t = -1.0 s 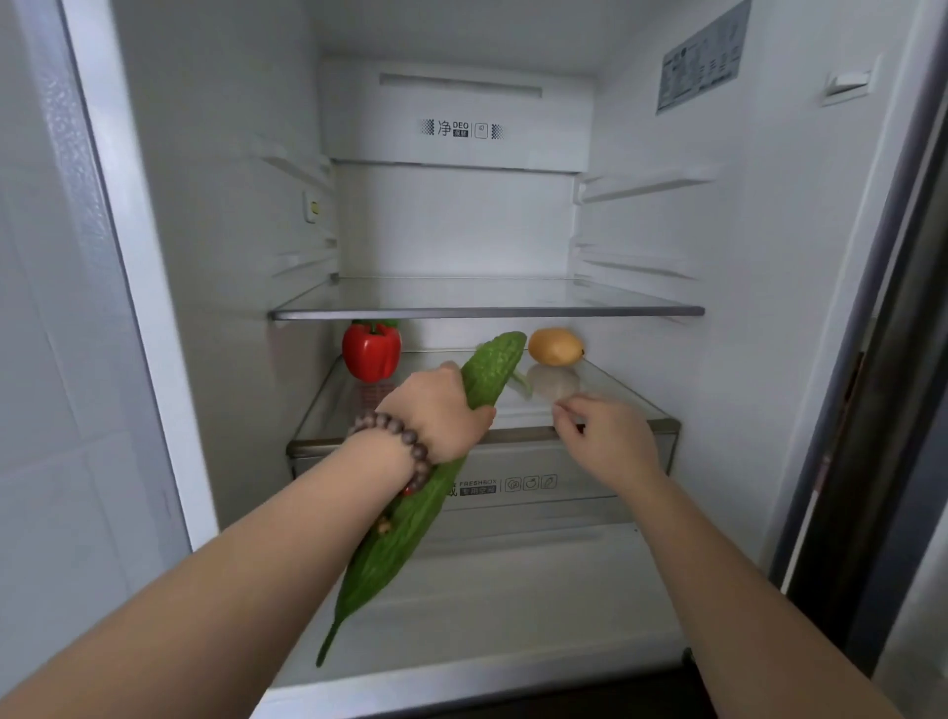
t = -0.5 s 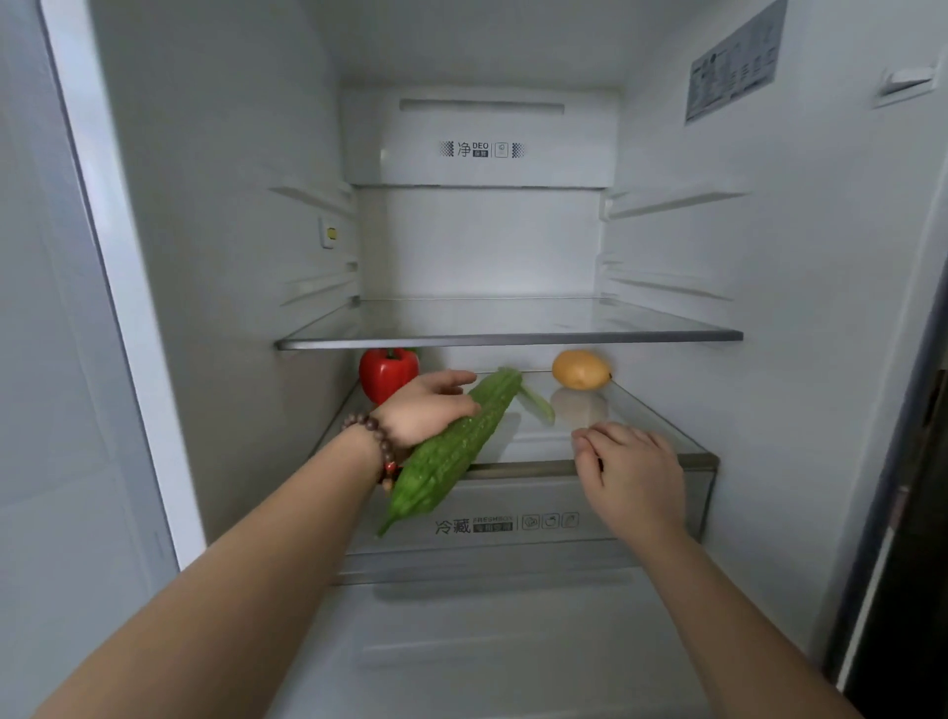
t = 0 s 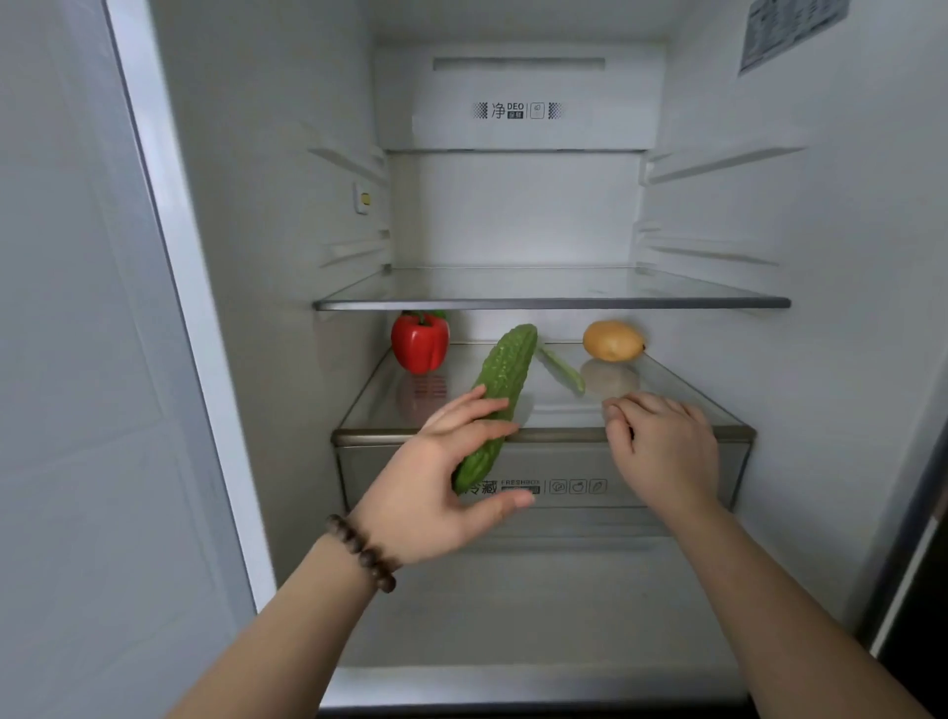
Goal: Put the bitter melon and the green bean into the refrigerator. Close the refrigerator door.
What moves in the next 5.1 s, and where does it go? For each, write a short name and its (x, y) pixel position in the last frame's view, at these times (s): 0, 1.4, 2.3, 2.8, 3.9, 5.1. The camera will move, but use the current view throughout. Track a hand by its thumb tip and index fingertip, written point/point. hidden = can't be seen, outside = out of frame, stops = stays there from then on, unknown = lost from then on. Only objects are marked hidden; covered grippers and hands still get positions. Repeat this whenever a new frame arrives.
green bitter melon: (496, 400) (503, 361) stops
left hand: (533, 495)/(521, 421) (530, 465)/(474, 391) unknown
right hand: (621, 411)/(615, 416) (614, 454)/(621, 417) unknown

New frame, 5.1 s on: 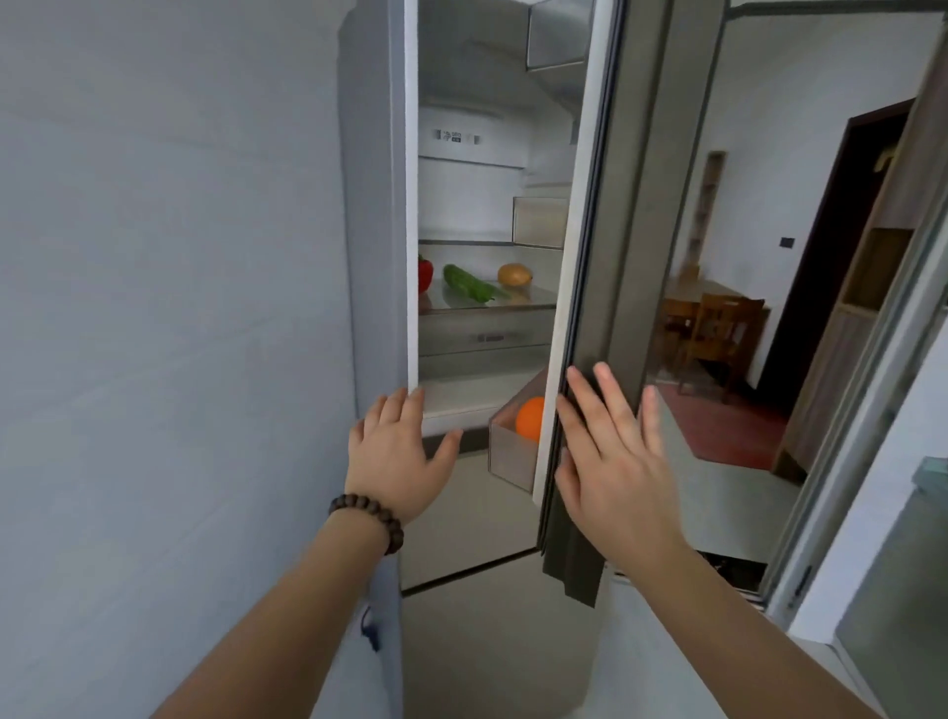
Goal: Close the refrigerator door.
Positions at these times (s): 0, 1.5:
refrigerator door: (630, 282) (530, 242)
left hand: (456, 423)/(418, 380) (348, 469)/(310, 427)
right hand: (565, 448)/(564, 394) (365, 387)/(378, 339)

